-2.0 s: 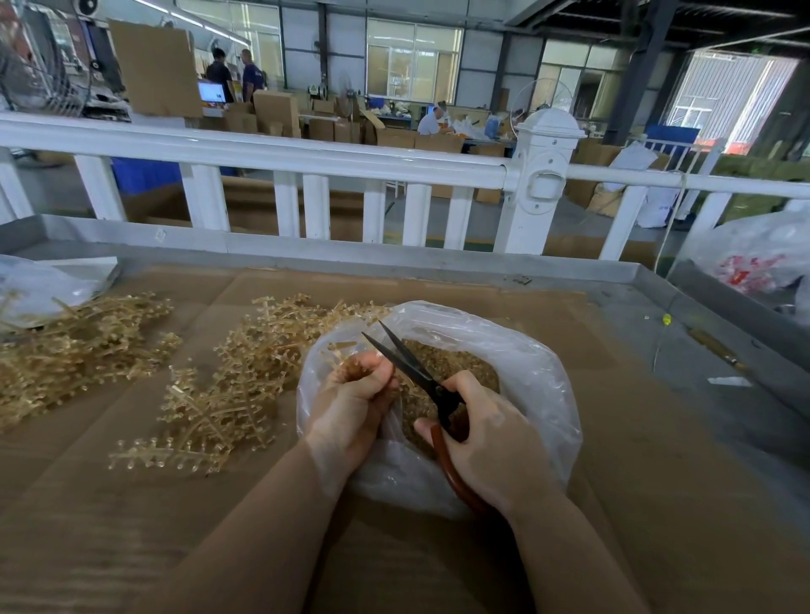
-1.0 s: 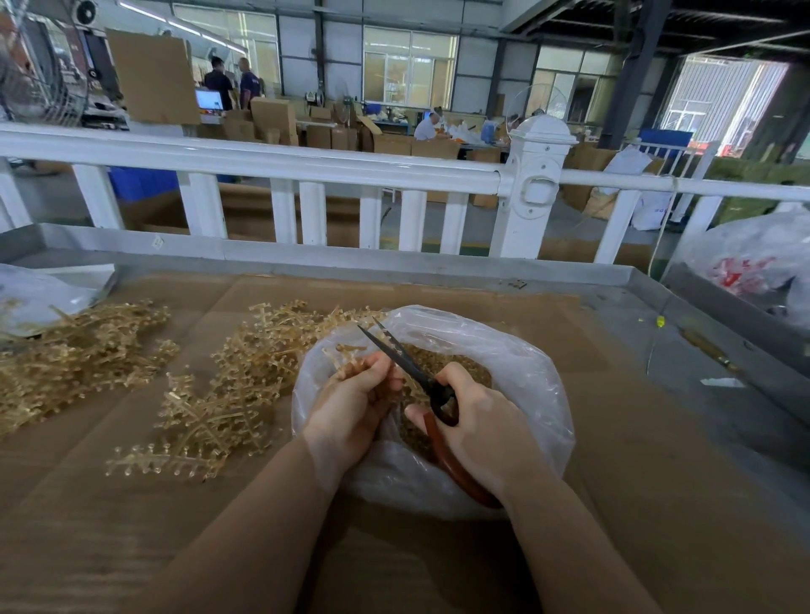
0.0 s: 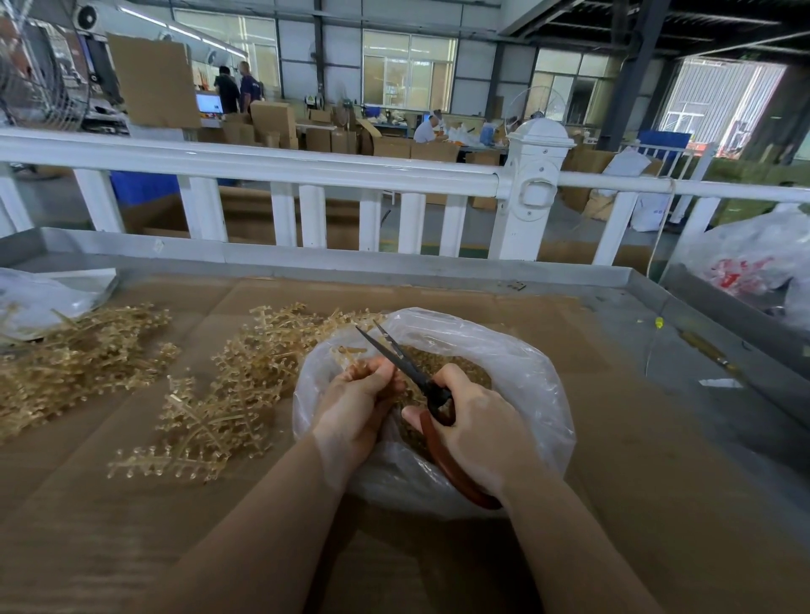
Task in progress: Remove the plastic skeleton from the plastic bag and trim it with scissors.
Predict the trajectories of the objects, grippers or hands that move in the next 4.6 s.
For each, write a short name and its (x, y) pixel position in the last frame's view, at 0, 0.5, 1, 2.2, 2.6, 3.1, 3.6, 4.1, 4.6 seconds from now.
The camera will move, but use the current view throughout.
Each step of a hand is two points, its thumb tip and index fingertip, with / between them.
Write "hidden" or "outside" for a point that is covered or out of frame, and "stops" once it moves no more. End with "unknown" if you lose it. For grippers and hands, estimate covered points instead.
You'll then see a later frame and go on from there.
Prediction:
red-handled scissors: (434, 395) (436, 396) (434, 397) (445, 402) (446, 404) (448, 405) (450, 404) stops
left hand: (393, 367)/(399, 365) (396, 369)/(401, 367) (397, 368)/(396, 367) (392, 371)/(396, 365) (394, 380)/(387, 369) (391, 377)/(392, 369) (386, 373)/(383, 366) (378, 370)/(373, 363) (363, 358)/(368, 356)
right hand: (402, 406)/(421, 389) (404, 405)/(424, 388) (404, 400)/(425, 389) (415, 417)/(438, 387) (415, 421)/(439, 388) (418, 422)/(442, 388) (421, 422)/(444, 384) (420, 424)/(441, 387) (429, 421)/(450, 381)

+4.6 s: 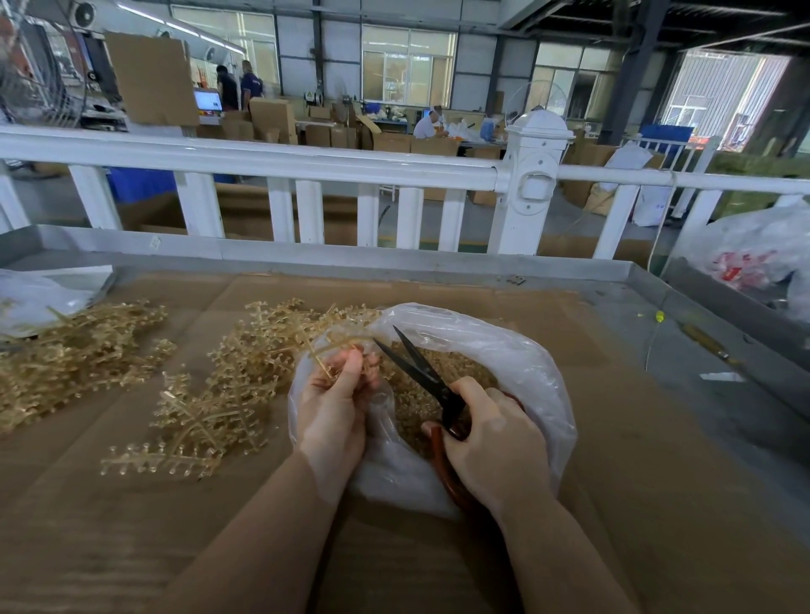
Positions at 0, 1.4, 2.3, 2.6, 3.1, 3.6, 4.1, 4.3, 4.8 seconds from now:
red-handled scissors: (451, 403) (434, 408) (438, 411) (443, 408) (445, 407) (445, 408) (449, 399) (445, 403) (437, 409)
amber plastic skeleton: (351, 353) (357, 361) (361, 366) (367, 362) (356, 365) (372, 377) (374, 373) (374, 371) (363, 367)
left hand: (358, 353)/(364, 351) (372, 372)/(378, 363) (379, 367)/(379, 366) (388, 373)/(387, 352) (300, 331)/(376, 355) (373, 351)/(388, 358) (377, 367)/(375, 365) (374, 366)/(373, 362) (365, 367)/(373, 357)
right hand: (425, 416)/(446, 376) (402, 429)/(421, 390) (405, 423)/(424, 392) (408, 420)/(431, 392) (419, 425)/(432, 386) (415, 428)/(434, 393) (421, 419)/(441, 389) (416, 424)/(433, 395) (410, 429)/(429, 384)

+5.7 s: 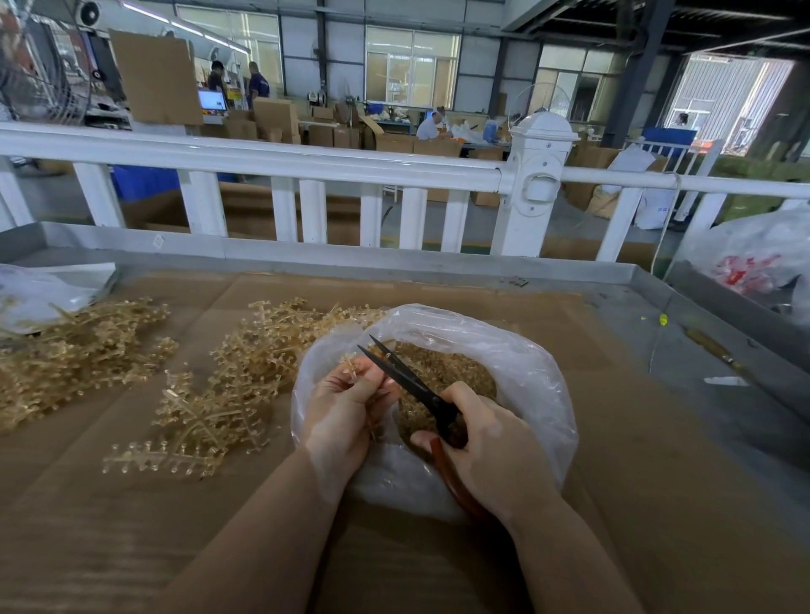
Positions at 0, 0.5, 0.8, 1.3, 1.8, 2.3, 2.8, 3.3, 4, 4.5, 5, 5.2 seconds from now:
red-handled scissors: (443, 410) (443, 411) (443, 408) (445, 411) (444, 410) (452, 393) (455, 391) (454, 393) (441, 407) stops
amber plastic skeleton: (371, 372) (371, 373) (370, 371) (370, 372) (374, 373) (393, 369) (397, 372) (399, 371) (386, 366) stops
left hand: (380, 372)/(388, 362) (379, 372)/(389, 365) (380, 371)/(390, 365) (385, 369)/(390, 369) (387, 368)/(387, 369) (389, 369)/(399, 364) (395, 372)/(389, 360) (395, 381)/(394, 344) (376, 376)/(364, 339) (369, 376)/(354, 338) (376, 379)/(362, 345) (379, 381)/(368, 350)
right hand: (408, 432)/(429, 399) (411, 431)/(430, 394) (412, 429)/(431, 398) (412, 430)/(433, 398) (412, 424)/(433, 393) (421, 401)/(444, 380) (427, 400)/(449, 380) (426, 407)/(447, 380) (414, 426)/(431, 384) (414, 429)/(429, 384) (411, 425)/(428, 386) (408, 427)/(427, 394)

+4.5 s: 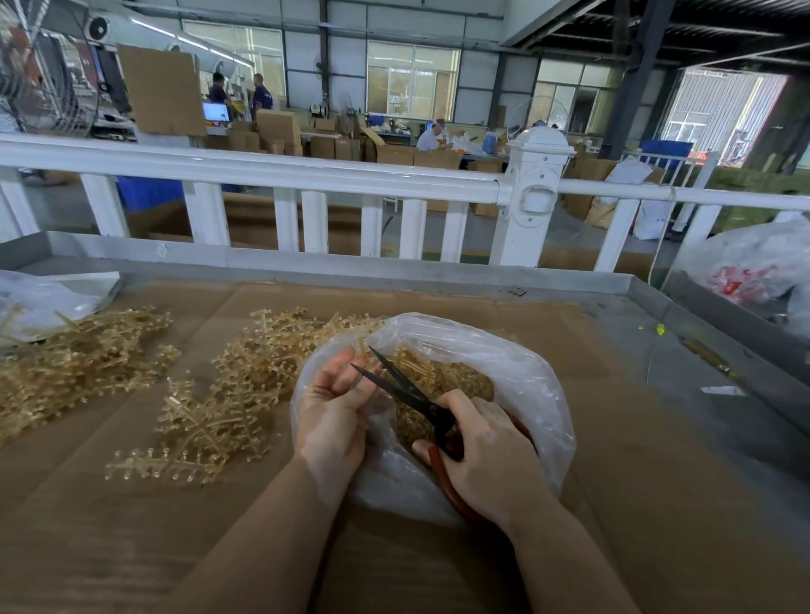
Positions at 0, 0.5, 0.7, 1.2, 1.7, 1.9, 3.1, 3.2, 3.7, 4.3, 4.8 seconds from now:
amber plastic skeleton: (385, 373) (387, 375) (388, 376) (386, 376) (383, 379) (385, 381) (388, 376) (392, 379) (384, 367) (390, 384) (397, 385)
left hand: (369, 384)/(355, 347) (376, 387)/(362, 353) (379, 389)/(368, 358) (381, 387)/(366, 361) (377, 378)/(369, 362) (379, 385)/(375, 369) (389, 376)/(391, 365) (391, 374)/(393, 373) (382, 375)/(397, 367) (382, 384)/(387, 376) (395, 389)/(399, 377)

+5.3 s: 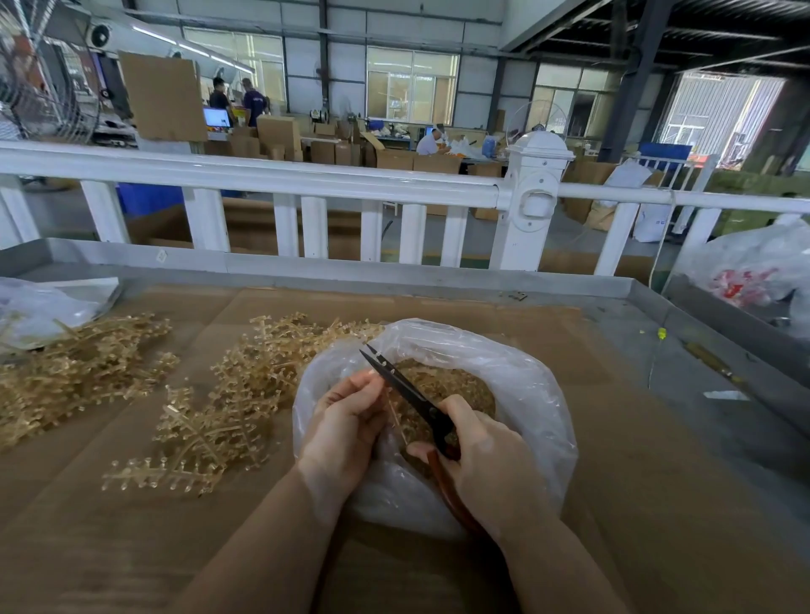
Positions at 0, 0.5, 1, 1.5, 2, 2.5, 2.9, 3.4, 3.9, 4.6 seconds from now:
amber plastic skeleton: (390, 396) (392, 390) (390, 381) (389, 382) (388, 379) (391, 380) (393, 379) (396, 380) (400, 380) (398, 390)
right hand: (409, 435)/(426, 398) (407, 435)/(426, 399) (408, 431)/(429, 400) (406, 436)/(430, 408) (405, 431)/(428, 401) (412, 425)/(427, 402) (425, 425)/(428, 401) (415, 423)/(427, 405) (414, 419)/(429, 408) (410, 429)/(423, 406)

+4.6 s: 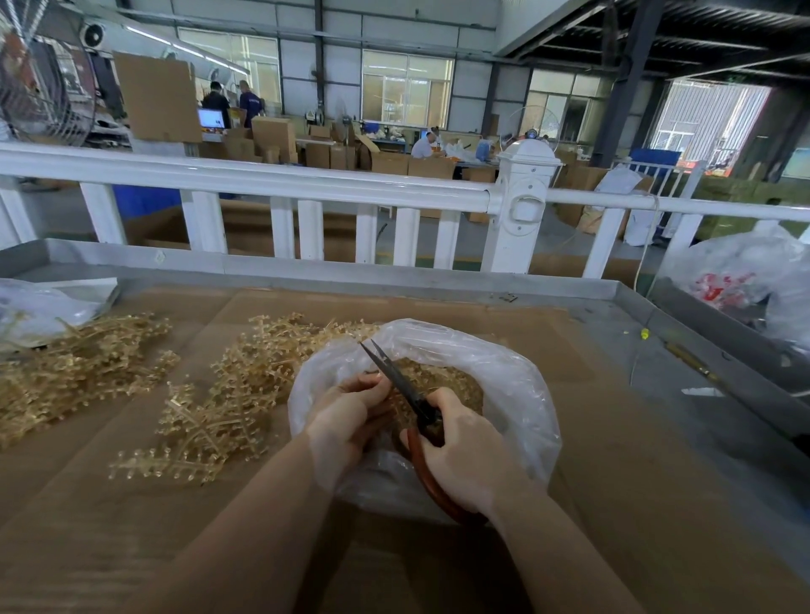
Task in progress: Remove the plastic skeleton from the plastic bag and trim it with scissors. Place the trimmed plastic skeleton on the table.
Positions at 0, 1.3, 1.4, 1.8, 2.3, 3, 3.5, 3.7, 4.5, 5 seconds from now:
red-handled scissors: (425, 413) (486, 373) (492, 372) (480, 379) (448, 394) stops
amber plastic skeleton: (390, 384) (411, 303) (430, 306) (427, 343) stops
bunch of amber plastic skeletons: (329, 337) (329, 337) (329, 337) (329, 337) (332, 333) (344, 314) (315, 303) (375, 377) (372, 399) (376, 410)
left hand: (393, 388)/(386, 383) (374, 315)/(366, 306) (404, 323)/(402, 297) (427, 357)/(436, 354) (352, 340)/(360, 305) (361, 315)/(349, 312) (281, 277)/(311, 282) (369, 308)/(395, 366) (369, 380)/(369, 347) (294, 279)/(295, 274)
right hand: (401, 420)/(414, 400) (455, 379)/(473, 365) (461, 377)/(479, 365) (448, 381)/(467, 371) (427, 404)/(442, 384) (421, 413)/(442, 389) stops

